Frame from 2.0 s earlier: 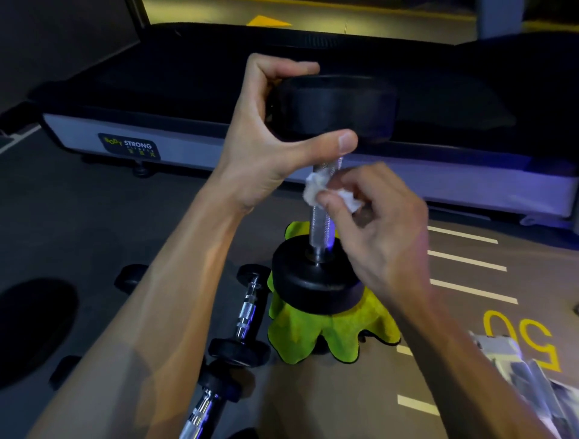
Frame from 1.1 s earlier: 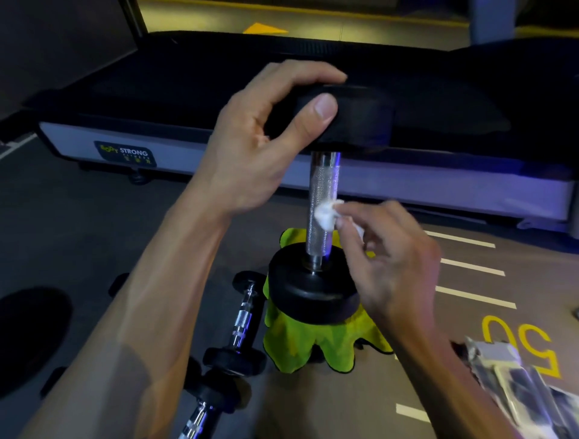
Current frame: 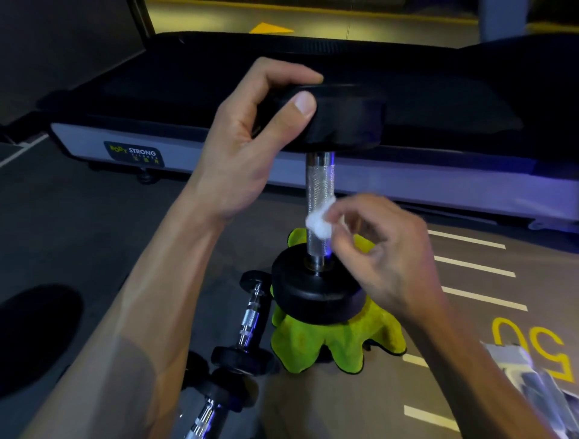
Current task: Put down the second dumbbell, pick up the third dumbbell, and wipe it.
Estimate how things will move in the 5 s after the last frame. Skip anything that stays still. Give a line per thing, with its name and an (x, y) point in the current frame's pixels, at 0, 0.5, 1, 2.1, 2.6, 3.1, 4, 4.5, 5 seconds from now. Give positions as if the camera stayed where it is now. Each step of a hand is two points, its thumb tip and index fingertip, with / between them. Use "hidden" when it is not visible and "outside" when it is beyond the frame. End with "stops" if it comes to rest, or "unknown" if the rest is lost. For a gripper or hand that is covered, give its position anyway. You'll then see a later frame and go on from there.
round-headed black dumbbell: (320, 195) (313, 197) (307, 208) (361, 211) (366, 219) (361, 214) (346, 192) (343, 205) (339, 211)
white wipe: (319, 222) (322, 256) (326, 200) (376, 219) (379, 192) (376, 192) (358, 207) (365, 197) (357, 205)
left hand: (304, 104)/(314, 89) (292, 99)/(299, 87) (314, 138)/(284, 93) (356, 138)/(357, 95) (363, 138)/(376, 99) (350, 129)/(362, 92) (326, 125)/(336, 93) (370, 151)/(335, 96) (378, 165)/(333, 97)
right hand: (334, 230)/(328, 227) (329, 255)/(329, 254) (316, 216)/(315, 197) (358, 234)/(359, 206) (379, 214)/(383, 197) (368, 209)/(371, 207) (350, 238)/(346, 214) (337, 243)/(352, 183) (338, 237)/(362, 179)

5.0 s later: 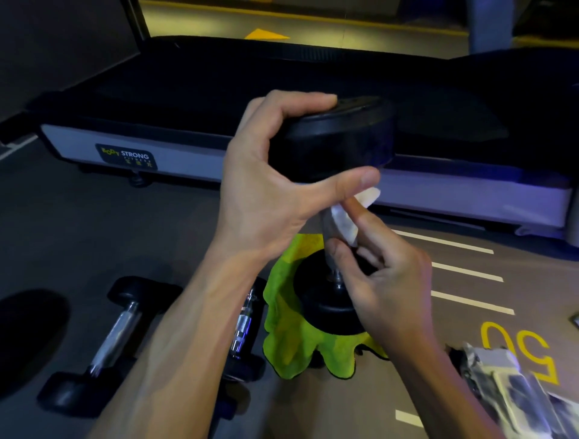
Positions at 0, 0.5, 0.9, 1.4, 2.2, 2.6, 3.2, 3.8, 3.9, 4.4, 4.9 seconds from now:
round-headed black dumbbell: (332, 219) (342, 214) (345, 218) (342, 214) (360, 220) (360, 212) (372, 208) (361, 208) (359, 210) (360, 216) (348, 211)
white wipe: (349, 213) (372, 244) (366, 237) (345, 252) (362, 255) (360, 246) (355, 238) (355, 234) (359, 245) (369, 247) (345, 254)
left hand: (370, 174)/(327, 108) (371, 153)/(333, 94) (373, 159)/(335, 100) (373, 158)/(335, 100) (416, 170)/(381, 107) (416, 159)/(373, 97) (430, 163)/(389, 98) (416, 157)/(373, 96) (414, 158)/(374, 97) (419, 163)/(381, 99) (384, 162)/(352, 101)
right hand: (331, 243)/(354, 188) (392, 238)/(366, 236) (360, 230)/(366, 230) (347, 266)/(354, 236) (351, 260)/(337, 244) (335, 252)/(348, 251) (344, 235)/(341, 235) (326, 246)/(342, 245) (335, 262)/(339, 255) (337, 261)/(351, 239) (348, 245)/(326, 244)

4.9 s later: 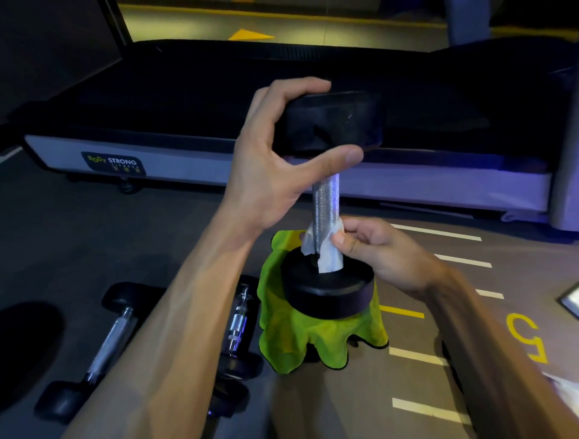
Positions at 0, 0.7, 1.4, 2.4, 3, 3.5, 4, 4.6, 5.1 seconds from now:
round-headed black dumbbell: (327, 204) (328, 197) (321, 209) (323, 225) (317, 212) (320, 210) (317, 206) (319, 211) (308, 219)
white wipe: (329, 246) (323, 228) (331, 202) (321, 204) (314, 191) (308, 192) (310, 189) (310, 178) (315, 209)
left hand: (357, 154)/(324, 96) (358, 151)/(323, 93) (347, 146)/(312, 92) (341, 153)/(312, 97) (332, 144)/(303, 92) (337, 152)/(313, 94) (292, 105)/(307, 94) (292, 105)/(307, 94) (280, 115)/(310, 103)
right hand: (331, 237)/(312, 238) (323, 215)/(313, 222) (330, 181)/(308, 206) (308, 201)/(308, 222) (328, 158)/(296, 203) (326, 152)/(305, 199) (297, 196)/(306, 164) (316, 156)/(296, 169) (321, 188)/(293, 205)

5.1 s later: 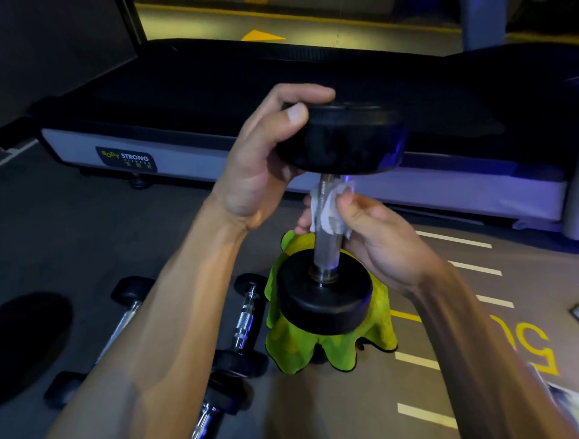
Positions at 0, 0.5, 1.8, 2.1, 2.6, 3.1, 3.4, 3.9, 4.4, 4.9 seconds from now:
round-headed black dumbbell: (327, 217) (330, 216) (324, 203) (326, 206) (319, 198) (314, 206) (310, 220) (318, 203) (325, 204) (314, 204)
white wipe: (331, 208) (330, 204) (339, 255) (348, 249) (339, 215) (323, 169) (298, 178) (353, 174) (338, 134) (321, 128)
left hand: (305, 113)/(335, 101) (339, 121)/(315, 93) (286, 116)/(305, 95) (291, 116)/(312, 96) (276, 114)/(300, 93) (265, 116)/(286, 96) (260, 117)/(279, 97) (276, 115)/(290, 93) (300, 111)/(315, 90) (279, 114)/(293, 90)
right hand: (338, 187)/(309, 204) (333, 183)/(309, 216) (335, 258)/(316, 253) (335, 260)/(317, 252) (334, 215)/(322, 229) (320, 156)/(294, 180) (290, 156)/(294, 180) (350, 162)/(346, 200) (330, 139)/(329, 136) (313, 144)/(312, 128)

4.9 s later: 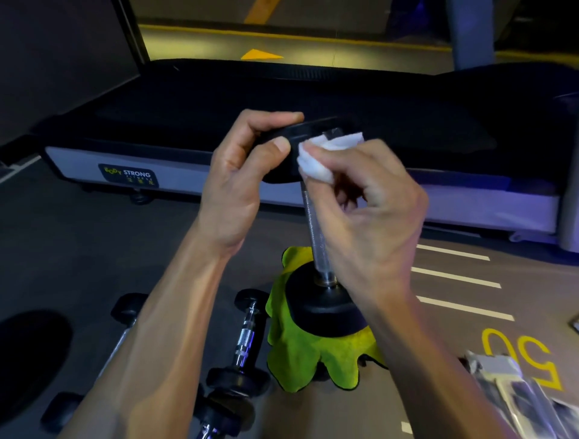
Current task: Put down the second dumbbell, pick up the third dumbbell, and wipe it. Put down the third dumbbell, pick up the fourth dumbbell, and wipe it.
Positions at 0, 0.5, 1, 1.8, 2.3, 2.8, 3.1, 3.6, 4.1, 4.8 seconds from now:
round-headed black dumbbell: (316, 226) (317, 218) (327, 220) (304, 219) (186, 295) (202, 284) (210, 305) (212, 297) stops
faceted black dumbbell with white lettering: hidden hidden hidden hidden (139, 421) (139, 421) (139, 421) (139, 421) (139, 421) outside
white wipe: (321, 157) (328, 256) (324, 265) (350, 248) (262, 291) (263, 281) (262, 275) (243, 302) outside outside
left hand: (281, 143)/(294, 120) (280, 141)/(289, 123) (303, 190)/(280, 156) (312, 204)/(314, 220) (189, 283)/(193, 294) (204, 275)/(205, 286) (216, 304)/(213, 312) (190, 318)/(192, 314) (95, 423)/(94, 427) (138, 415)/(126, 411)
right hand: (314, 170)/(313, 156) (322, 272)/(319, 266) (311, 267)/(306, 264) (343, 250)/(326, 244) (254, 296)/(242, 287) (265, 282)/(263, 272) (269, 271)/(264, 269) (248, 298)/(242, 288) outside/(221, 437) outside

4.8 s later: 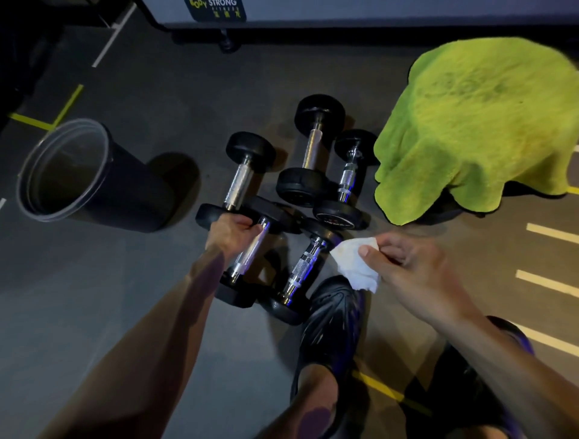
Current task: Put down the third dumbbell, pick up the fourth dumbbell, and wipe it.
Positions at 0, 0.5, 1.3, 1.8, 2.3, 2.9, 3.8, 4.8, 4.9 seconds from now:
faceted black dumbbell with white lettering: (249, 252) (249, 254) (248, 254) (249, 248) outside outside outside outside outside
white wipe: (356, 262) (360, 260) (346, 244) (366, 244) (512, 91) outside outside outside outside
left hand: (261, 225)/(251, 223) (271, 224)/(259, 227) (270, 226)/(261, 229) (259, 229)/(249, 235) outside outside outside outside outside
right hand: (358, 247)/(360, 249) (363, 246)/(362, 251) (351, 230)/(351, 237) (369, 225)/(367, 229) (535, 75)/(530, 75) outside (577, 16)/outside outside outside

